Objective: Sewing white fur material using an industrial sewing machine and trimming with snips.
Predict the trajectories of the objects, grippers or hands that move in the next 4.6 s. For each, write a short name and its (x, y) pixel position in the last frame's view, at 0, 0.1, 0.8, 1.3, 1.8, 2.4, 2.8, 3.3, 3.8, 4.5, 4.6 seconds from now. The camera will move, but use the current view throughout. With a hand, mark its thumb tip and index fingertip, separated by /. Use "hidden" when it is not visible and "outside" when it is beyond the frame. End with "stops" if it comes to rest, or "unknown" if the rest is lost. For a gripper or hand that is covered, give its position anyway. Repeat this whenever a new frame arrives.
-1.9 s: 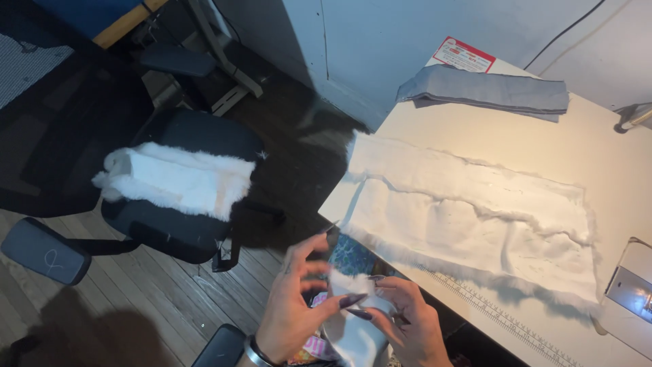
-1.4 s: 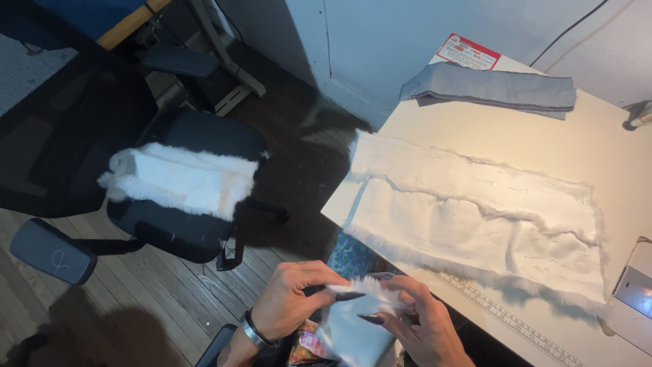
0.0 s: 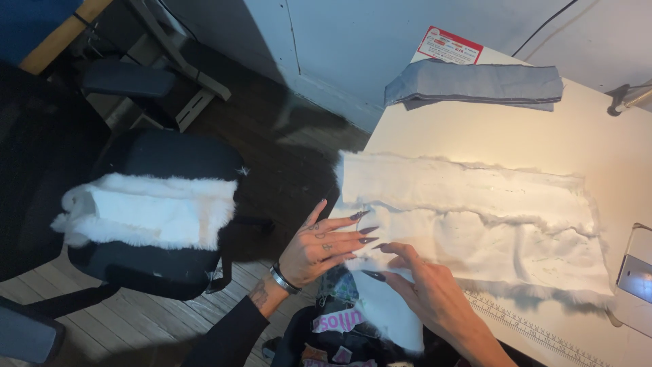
white fur strip: (387, 309) (387, 311) (403, 333) (401, 338) (424, 359) outside outside outside outside (395, 354) (399, 359)
wide seamed white fur panel: (469, 219) (468, 221) (475, 232) (476, 241) (466, 254) (470, 247) (470, 247) (470, 247) (470, 247) (457, 232) (457, 235)
left hand: (352, 256)/(360, 247) (353, 256)/(360, 249) (382, 277)/(388, 268) (391, 274)/(401, 270) (343, 318)/(356, 288) outside outside outside (353, 319)/(353, 290) (362, 278)/(372, 270) (365, 281)/(374, 279)
right hand: (387, 279)/(385, 246) (388, 281)/(389, 249) (415, 313)/(403, 291) (432, 332)/(432, 306) (446, 364)/(466, 327) outside/(449, 363) outside outside (399, 355)/(388, 340) outside/(395, 362) outside/(403, 366)

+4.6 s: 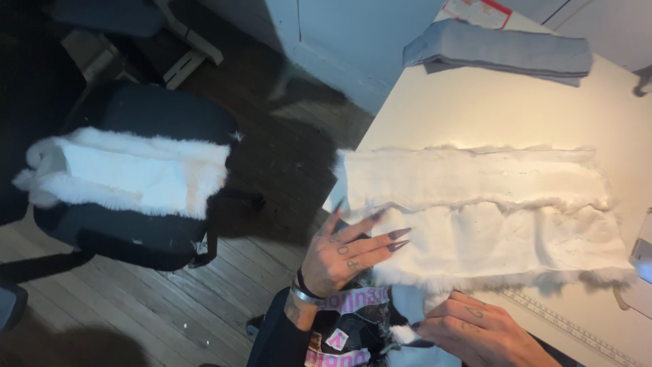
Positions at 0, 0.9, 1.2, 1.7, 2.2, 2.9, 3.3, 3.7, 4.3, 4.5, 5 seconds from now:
white fur strip: (418, 331) (497, 327) (488, 312) (473, 307) (470, 312) (460, 327) (487, 353) (510, 364) (498, 349) (500, 339) (521, 353)
wide seamed white fur panel: (479, 214) (492, 216) (481, 212) (474, 209) (486, 213) (514, 226) (580, 251) outside outside (639, 280) outside
left hand: (381, 256)/(391, 254) (452, 275)/(461, 272) (450, 270)/(458, 268) (443, 268)/(455, 261) (460, 310)/(454, 292) (431, 303)/(453, 291) (439, 328)/(496, 312) (495, 342)/(519, 331) (465, 339)/(507, 333) (446, 331)/(483, 326) (458, 341)/(510, 336)
right hand: (430, 345)/(423, 338) (510, 312)/(502, 313) (490, 278)/(480, 280) (475, 276)/(472, 272) (470, 291)/(471, 282) (468, 302)/(467, 295) (502, 331)/(568, 311) (534, 349)/(559, 351) (525, 347)/(507, 339) (568, 366)/(558, 347) outside/(542, 359)

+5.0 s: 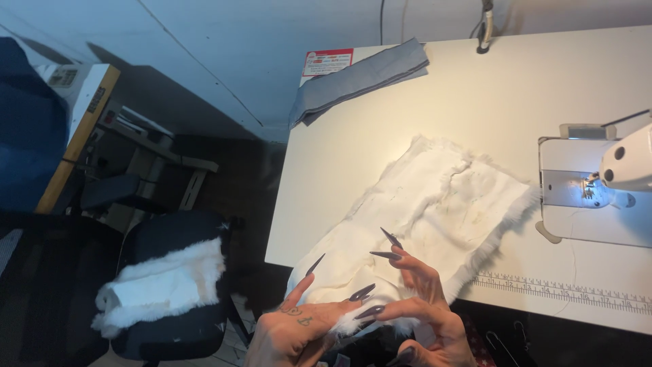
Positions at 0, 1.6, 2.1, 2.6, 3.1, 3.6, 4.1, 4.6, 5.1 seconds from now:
white fur strip: (362, 324) hidden (439, 292) (451, 249) (454, 253) (495, 275) (537, 273) (555, 261) (558, 258)
wide seamed white fur panel: (418, 226) hidden (404, 238) (409, 187) (420, 189) (457, 226) (486, 241) (509, 230) (516, 229)
left hand: (330, 334)/(356, 313) (318, 312)/(322, 297) (459, 222)/(473, 220) (460, 222)/(481, 220) (466, 215)/(480, 210) (521, 230)/(539, 222) (545, 227)/(575, 213) (544, 219)/(577, 208) (538, 219)/(573, 204)

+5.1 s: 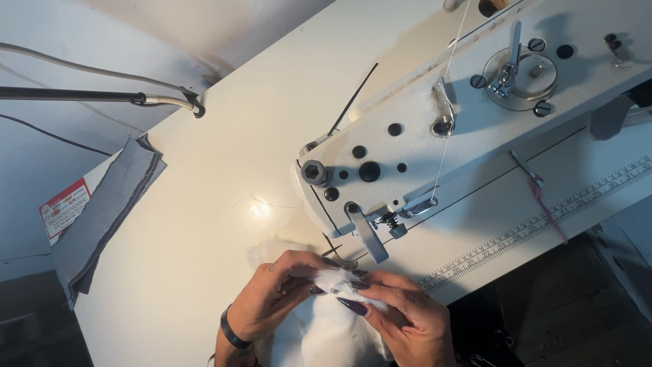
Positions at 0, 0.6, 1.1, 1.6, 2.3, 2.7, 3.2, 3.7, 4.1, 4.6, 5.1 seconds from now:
white fur strip: (338, 328) (331, 338) (335, 337) (337, 331) (342, 338) (340, 340) (351, 331) stops
wide seamed white fur panel: (287, 328) (286, 340) (297, 338) (299, 342) (304, 345) (303, 348) (304, 340) (303, 340) (308, 345) (312, 340) (311, 351)
left hand: (309, 293)/(324, 265) (338, 299)/(341, 286) (336, 288)/(342, 281) (336, 287)/(341, 278) (334, 300)/(342, 286) (334, 298)/(342, 283) (343, 266)/(349, 251) (344, 249)/(353, 237) (345, 245)/(351, 232) (347, 241)/(346, 231) (336, 259)/(311, 243)
right hand: (360, 315)/(362, 292) (368, 324)/(361, 305) (362, 330)/(368, 306) (358, 341)/(372, 311) (366, 338)/(382, 317) (366, 332)/(372, 322) (379, 301)/(396, 283) (377, 286)/(370, 267) (375, 286)/(367, 262) (380, 286)/(363, 261) (373, 289)/(358, 265)

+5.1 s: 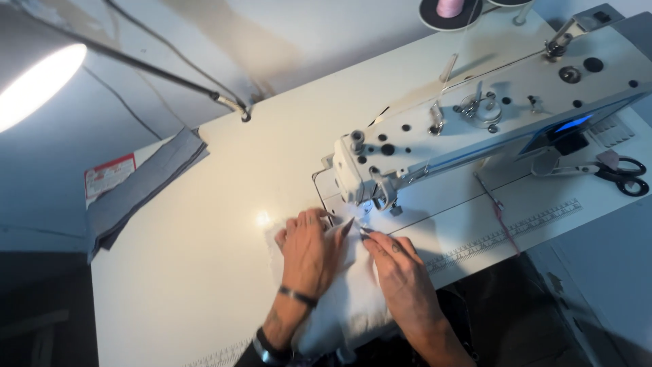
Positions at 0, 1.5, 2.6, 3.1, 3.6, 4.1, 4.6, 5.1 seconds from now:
white fur strip: (357, 291) (354, 272) (360, 280) (360, 280) (362, 293) stops
wide seamed white fur panel: (318, 306) (320, 287) (325, 293) (322, 291) (322, 308) stops
left hand: (347, 233)/(329, 219) (341, 220)/(331, 227) (338, 217)/(330, 219) (339, 217)/(329, 223) (339, 219)/(334, 213) (342, 219)/(335, 210) stops
right hand: (375, 260)/(365, 238) (379, 247)/(357, 220) (376, 240)/(360, 220) (375, 237)/(381, 224) (373, 245)/(387, 231) (374, 251)/(391, 236) stops

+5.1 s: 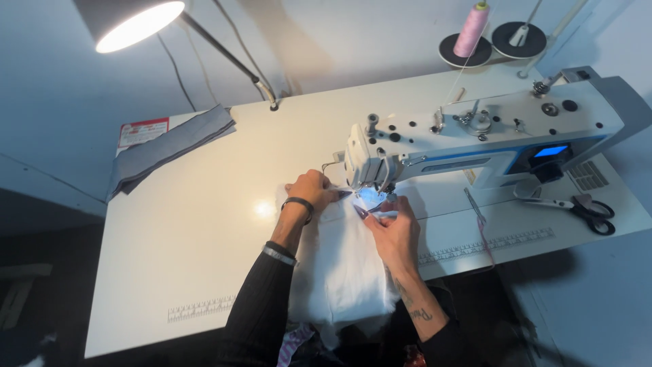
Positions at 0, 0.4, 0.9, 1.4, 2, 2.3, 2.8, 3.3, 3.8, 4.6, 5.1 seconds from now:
white fur strip: (351, 260) (357, 252) (350, 237) (361, 225) (350, 221) (348, 221) (351, 215) (349, 214) (353, 214) (363, 236) (359, 240)
wide seamed white fur panel: (309, 265) (320, 255) (309, 229) (313, 205) (308, 218) (308, 219) (312, 211) (313, 213) (317, 214) (321, 224) (317, 222)
left hand: (342, 195)/(333, 190) (335, 206)/(320, 184) (301, 247)/(303, 216) (353, 239)/(338, 225) (381, 245)/(383, 242) (379, 254)/(386, 251) (384, 255)/(390, 246) (372, 237)/(378, 230) (380, 250)/(384, 235) (345, 221)/(352, 201) (344, 220)/(357, 196)
right hand: (366, 217)/(384, 209) (378, 242)/(390, 223) (384, 262)/(386, 251) (370, 302)/(350, 269) (377, 200)/(380, 184) (370, 211)/(373, 199) (372, 195)/(379, 189) (367, 204)/(369, 190) (368, 209)/(369, 205) (391, 208)/(395, 186) (368, 210)/(370, 197)

